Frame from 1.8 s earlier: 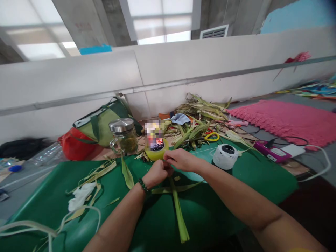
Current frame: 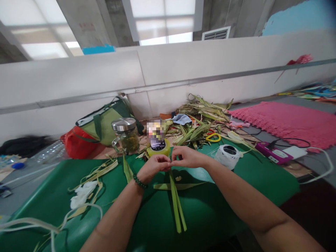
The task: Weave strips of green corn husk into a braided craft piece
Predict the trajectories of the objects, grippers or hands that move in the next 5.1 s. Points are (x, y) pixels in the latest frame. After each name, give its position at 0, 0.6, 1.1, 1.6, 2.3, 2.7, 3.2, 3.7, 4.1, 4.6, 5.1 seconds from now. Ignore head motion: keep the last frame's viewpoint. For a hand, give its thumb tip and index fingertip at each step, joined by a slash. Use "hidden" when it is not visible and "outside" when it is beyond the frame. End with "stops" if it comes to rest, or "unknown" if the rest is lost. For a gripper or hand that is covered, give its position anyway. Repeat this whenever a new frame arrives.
bundle of green corn husk strips: (174, 190) (167, 187) (166, 155) (169, 155) (173, 180) (180, 184) (201, 196) (186, 176) (186, 174) (178, 184) (178, 181)
left hand: (175, 165)/(171, 164) (167, 162)/(170, 164) (164, 156)/(167, 160) (165, 156)/(168, 160) (171, 154)/(167, 157) (176, 160)/(172, 165) (186, 177)/(188, 185) (173, 153)/(170, 159) (173, 154)/(168, 161) (172, 155)/(168, 162) (167, 148)/(165, 157)
right hand: (171, 163)/(174, 163) (172, 161)/(170, 164) (167, 155)/(170, 156) (168, 154)/(165, 152) (175, 148)/(175, 150) (174, 150)/(174, 154) (179, 167)/(181, 166) (179, 152)/(182, 155) (172, 147)/(177, 150) (169, 149)/(176, 152) (171, 151)/(175, 152)

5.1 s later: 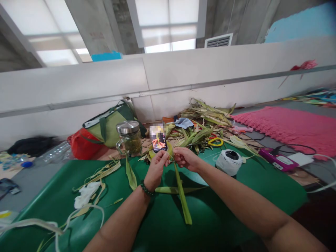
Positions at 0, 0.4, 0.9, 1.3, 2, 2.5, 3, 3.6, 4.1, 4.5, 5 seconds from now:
bundle of green corn husk strips: (180, 185) (183, 185) (173, 182) (167, 183) (168, 184) (170, 186) (173, 190) (173, 187) (174, 184) stops
left hand: (170, 151)/(167, 160) (180, 164)/(172, 153) (174, 163)/(175, 163) (175, 159)/(171, 163) (168, 156)/(167, 158) (168, 157)/(167, 162) (174, 163)/(173, 166) (173, 157)/(169, 161) (173, 159)/(167, 157) (171, 160)/(170, 158) (172, 155)/(173, 163)
right hand: (173, 154)/(177, 155) (170, 154)/(175, 158) (174, 154)/(179, 158) (189, 136)/(189, 139) (171, 159)/(175, 165) (173, 160)/(179, 165) (170, 157)/(172, 159) (168, 162)/(170, 159) (168, 159)/(171, 163) (170, 159)/(173, 162) (171, 158)/(173, 162)

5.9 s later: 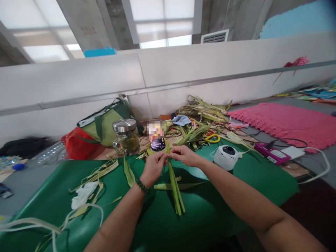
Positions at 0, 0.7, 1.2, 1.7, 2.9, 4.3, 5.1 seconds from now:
bundle of green corn husk strips: (173, 178) (179, 176) (177, 178) (157, 182) (164, 178) (174, 189) (184, 192)
scissors with red and yellow handles: (211, 137) (211, 137) (211, 137) (211, 137) (211, 137) (211, 137) (237, 122)
thin white string: hidden (173, 154) (174, 152) hidden (184, 162) (186, 169) (187, 174)
left hand: (168, 154)/(169, 161) (168, 151)/(166, 159) (173, 155)/(169, 163) (170, 154)/(170, 159) (167, 156)/(159, 139) (174, 165)/(173, 168) (174, 170)/(172, 173)
right hand: (169, 156)/(172, 159) (174, 151)/(180, 155) (175, 146)/(182, 152) (167, 156)/(171, 159) (174, 145)/(176, 151) (220, 133)/(212, 134) (231, 126)/(224, 122)

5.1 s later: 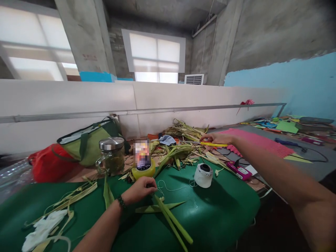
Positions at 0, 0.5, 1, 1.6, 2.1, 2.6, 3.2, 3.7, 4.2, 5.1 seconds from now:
bundle of green corn husk strips: (166, 212) (170, 224) (166, 230) (166, 232) (164, 239) (159, 241) (159, 193) (168, 167) (161, 159) (149, 170)
scissors with red and yellow handles: (209, 143) (209, 171) (208, 217) (195, 214) (190, 212) (186, 211) (217, 166) (215, 172) stops
thin white string: (169, 189) (169, 190) (166, 191) (165, 191) (166, 192) (162, 188) stops
left hand: (158, 189)/(156, 192) (159, 199)/(155, 198) (158, 202)/(154, 199) (156, 201)/(155, 200) (156, 206)/(156, 204) (156, 206)/(156, 205) (148, 169)/(143, 172) (146, 167)/(144, 168) (148, 168)/(149, 177) (153, 169)/(155, 176)

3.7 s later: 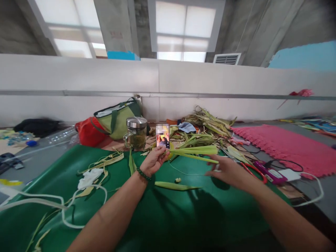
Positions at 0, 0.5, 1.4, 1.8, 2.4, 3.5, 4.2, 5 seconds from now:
bundle of green corn husk strips: (188, 152) (183, 143) (171, 151) (173, 157) (169, 153) (172, 156) (171, 157) (167, 166)
left hand: (167, 148)/(164, 149) (170, 149)/(170, 157) (175, 150)/(176, 158) (182, 158)/(183, 166) (176, 151)/(176, 158) (180, 159)/(178, 164) (176, 156)/(180, 154) (178, 154)/(179, 157)
right hand: (208, 169)/(205, 161) (176, 146)/(180, 150) (174, 154)/(172, 153) (176, 147)/(176, 148) (183, 142)/(184, 146) (176, 150)/(180, 156) (180, 150)/(176, 152) (180, 153)/(174, 151)

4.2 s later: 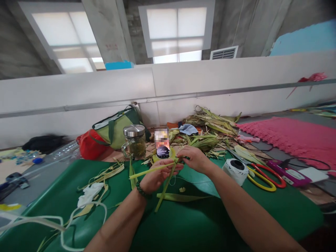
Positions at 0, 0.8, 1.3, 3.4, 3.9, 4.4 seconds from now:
bundle of green corn husk strips: (171, 166) (167, 176) (165, 184) (173, 180) (167, 161) (170, 161)
left hand: (176, 165)/(180, 162) (178, 162)/(179, 165) (173, 158)/(169, 161) (176, 162)/(175, 169) (172, 158)/(171, 157) (176, 166)/(176, 155)
right hand: (180, 156)/(176, 160) (181, 160)/(174, 159) (166, 177)/(164, 180) (163, 175)/(161, 177) (173, 160)/(174, 161) (175, 158)/(176, 159)

